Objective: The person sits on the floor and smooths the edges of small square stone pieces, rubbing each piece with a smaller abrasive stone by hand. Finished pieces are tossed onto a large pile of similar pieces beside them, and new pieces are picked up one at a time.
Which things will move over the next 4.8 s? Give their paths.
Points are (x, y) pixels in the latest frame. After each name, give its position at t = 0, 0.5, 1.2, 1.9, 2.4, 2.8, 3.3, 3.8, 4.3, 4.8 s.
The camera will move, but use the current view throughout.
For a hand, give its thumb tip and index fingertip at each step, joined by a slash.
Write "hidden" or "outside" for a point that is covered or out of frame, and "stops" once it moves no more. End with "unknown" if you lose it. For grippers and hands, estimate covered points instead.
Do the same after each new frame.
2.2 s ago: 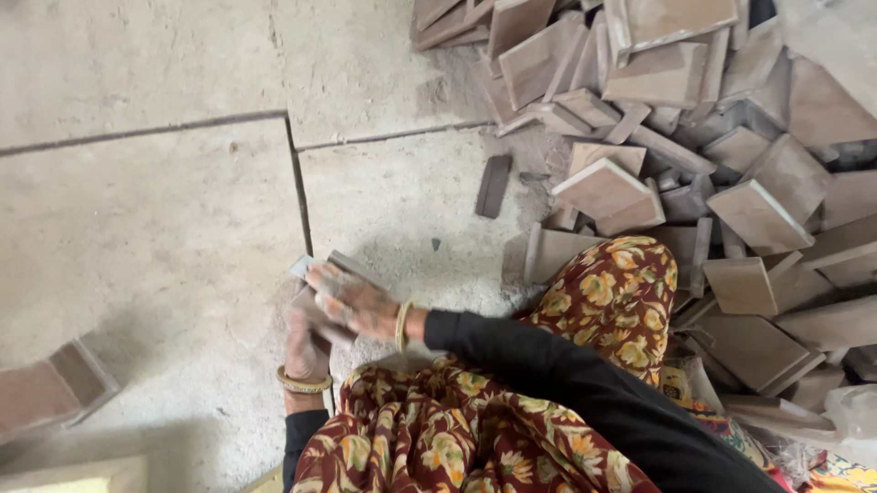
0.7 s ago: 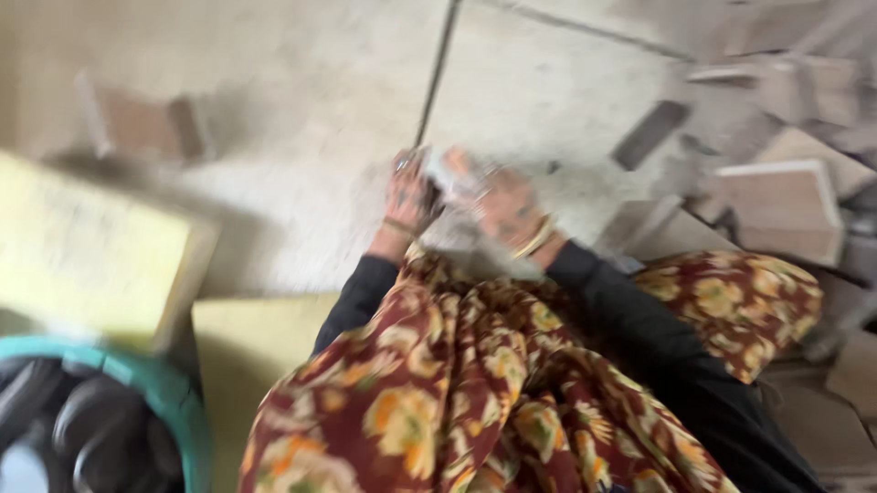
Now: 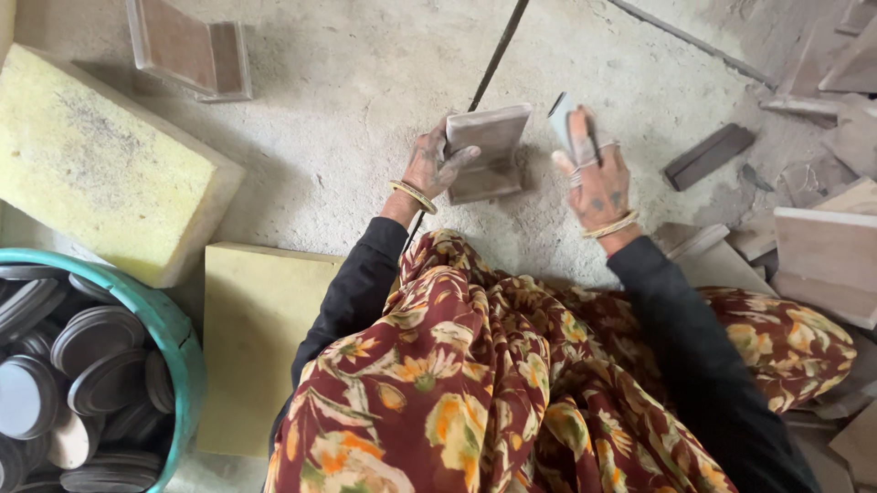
brown angled stand piece: (486, 151) (486, 183) (493, 167) (494, 187) (492, 190) (499, 149) (504, 162) (507, 159) (482, 164) (499, 159)
small grey-blue abrasive pad: (563, 120) (475, 114) (520, 133) (495, 121) (504, 137) (551, 105) (474, 106) (469, 122) (479, 102) (496, 160)
left hand: (482, 152)/(461, 113) (488, 168)/(498, 130) (494, 164)/(489, 115) (501, 181)/(504, 147) (494, 179)/(494, 153) (493, 168)/(476, 131) (442, 145)/(474, 136) (437, 141)/(475, 137) (456, 129)/(480, 121) (469, 137)/(465, 127)
right hand: (551, 154)/(569, 112) (481, 162)/(481, 112) (525, 159)/(518, 123) (496, 151)/(514, 97) (509, 157)/(521, 118) (561, 120)/(545, 101) (463, 140)/(482, 88) (453, 148)/(470, 119) (486, 122)/(487, 98) (491, 186)/(504, 147)

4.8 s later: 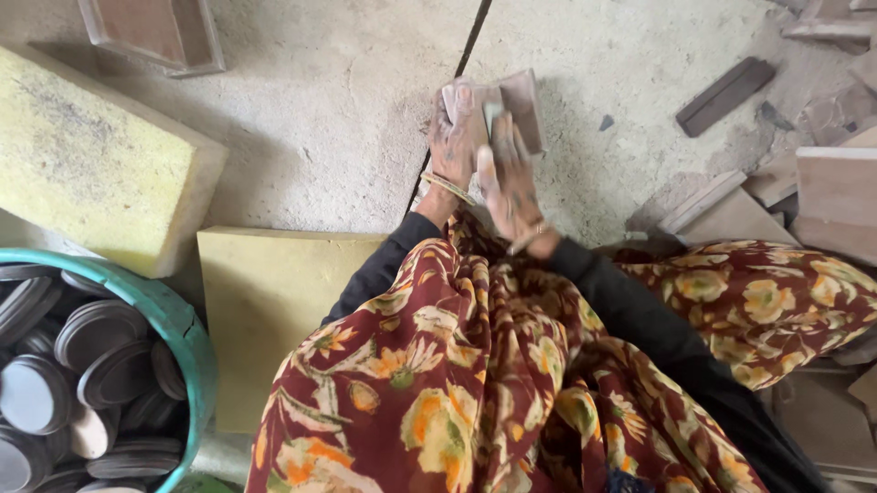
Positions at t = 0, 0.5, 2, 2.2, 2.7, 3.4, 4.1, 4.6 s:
brown angled stand piece: (496, 116) (497, 110) (477, 103) (473, 95) (472, 93) (478, 95) (476, 99) (472, 102)
small grey-blue abrasive pad: (493, 118) (494, 110) (492, 132) (485, 66) (480, 48) (495, 132) (497, 89) (496, 94)
left hand: (463, 94)/(458, 84) (472, 93)/(469, 84) (485, 77)/(471, 67) (486, 72)/(473, 62) (485, 66)/(471, 58) (490, 63)/(474, 56) (489, 71)/(473, 67) (487, 76)/(474, 69)
right hand: (489, 147)/(501, 103) (490, 137)/(502, 91) (499, 176)/(490, 135) (486, 127)/(476, 84) (489, 136)/(473, 91) (502, 185)/(492, 149) (472, 174)/(490, 114) (483, 161)/(486, 128)

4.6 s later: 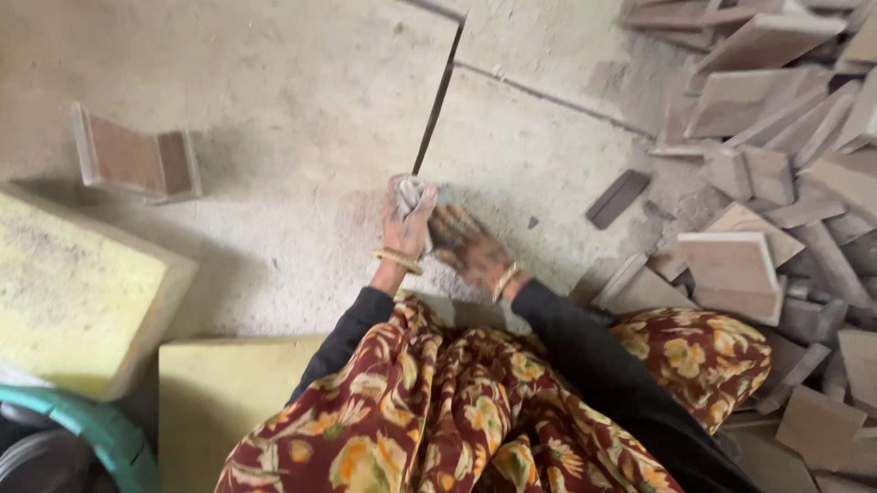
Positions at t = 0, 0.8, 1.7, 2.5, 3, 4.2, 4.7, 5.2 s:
small grey-blue abrasive pad: (443, 201) (437, 201) (443, 222) (446, 217) stops
right hand: (437, 257)/(436, 229) (457, 243)/(432, 217) (453, 259)/(436, 235) (445, 256)/(433, 233) stops

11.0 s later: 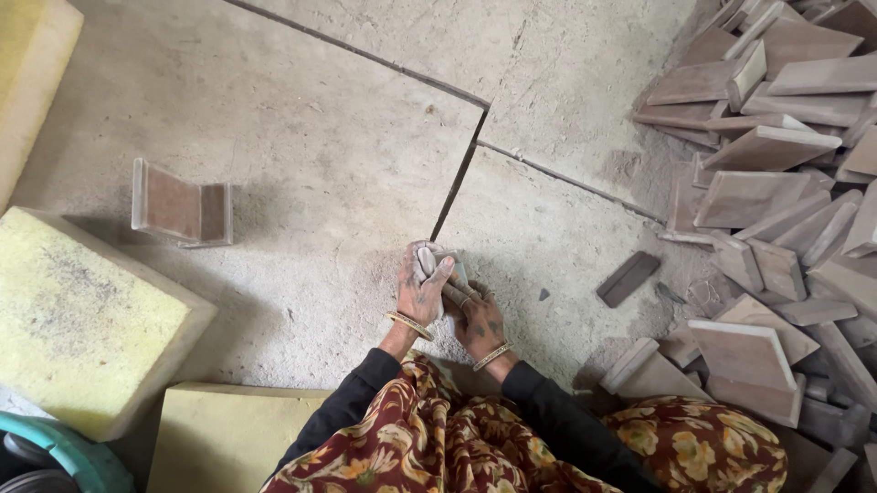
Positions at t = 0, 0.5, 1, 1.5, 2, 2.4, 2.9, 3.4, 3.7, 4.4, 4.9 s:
brown angled stand piece: (438, 268) (438, 271) (439, 273) (438, 274) (438, 273) (437, 270) (433, 268) (436, 265) (442, 269) (429, 280) (417, 284)
small grey-blue abrasive pad: (459, 275) (459, 278) (460, 280) (460, 279) (458, 277) (454, 264) (448, 249) (453, 243) (464, 288) (491, 304) (464, 286)
left hand: (451, 260)/(437, 252) (450, 261)/(437, 253) (451, 262)/(438, 254) (451, 263)/(436, 254) (451, 263)/(436, 253) (450, 260)/(439, 253) (450, 257)/(438, 249) (453, 255)/(439, 247) (456, 258)/(442, 252) (423, 268)/(411, 250) (407, 275)/(376, 259)
right hand: (457, 310)/(441, 283) (458, 313)/(441, 286) (455, 311)/(442, 291) (453, 312)/(443, 292) (451, 310)/(440, 289) (458, 301)/(442, 279) (453, 297)/(441, 275) (442, 288)/(436, 259) (466, 321)/(448, 294) (485, 320)/(494, 287) (461, 296)/(477, 265)

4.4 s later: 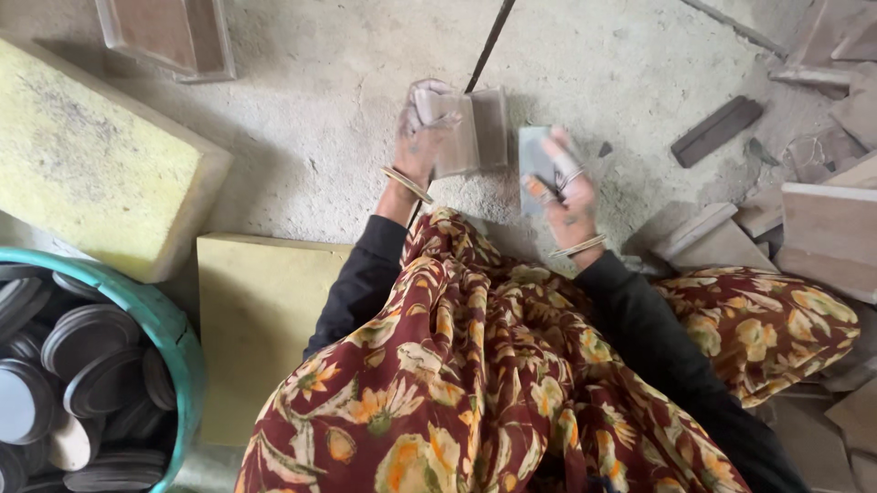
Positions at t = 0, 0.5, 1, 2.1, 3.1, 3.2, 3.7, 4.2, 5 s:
brown angled stand piece: (466, 133) (451, 139) (459, 136) (434, 144) (430, 143) (429, 144) (442, 139) (442, 139) (425, 143)
small grey-blue abrasive pad: (536, 162) (505, 140) (502, 111) (481, 122) (475, 71) (474, 71) (479, 70) (483, 71) (472, 77)
left hand: (459, 118)/(445, 95) (440, 127)/(404, 107) (458, 130)/(395, 97) (435, 136)/(397, 123) (407, 118)/(403, 113) (397, 122)/(396, 111) (465, 116)/(403, 42) (441, 124)/(395, 71) (423, 129)/(400, 115)
right hand: (527, 180)/(542, 141) (502, 151)/(523, 116) (480, 125)/(512, 87) (465, 150)/(503, 104) (455, 91)/(472, 52) (454, 90)/(481, 49) (461, 92)/(495, 38) (463, 85)/(499, 40) (455, 94)/(493, 45)

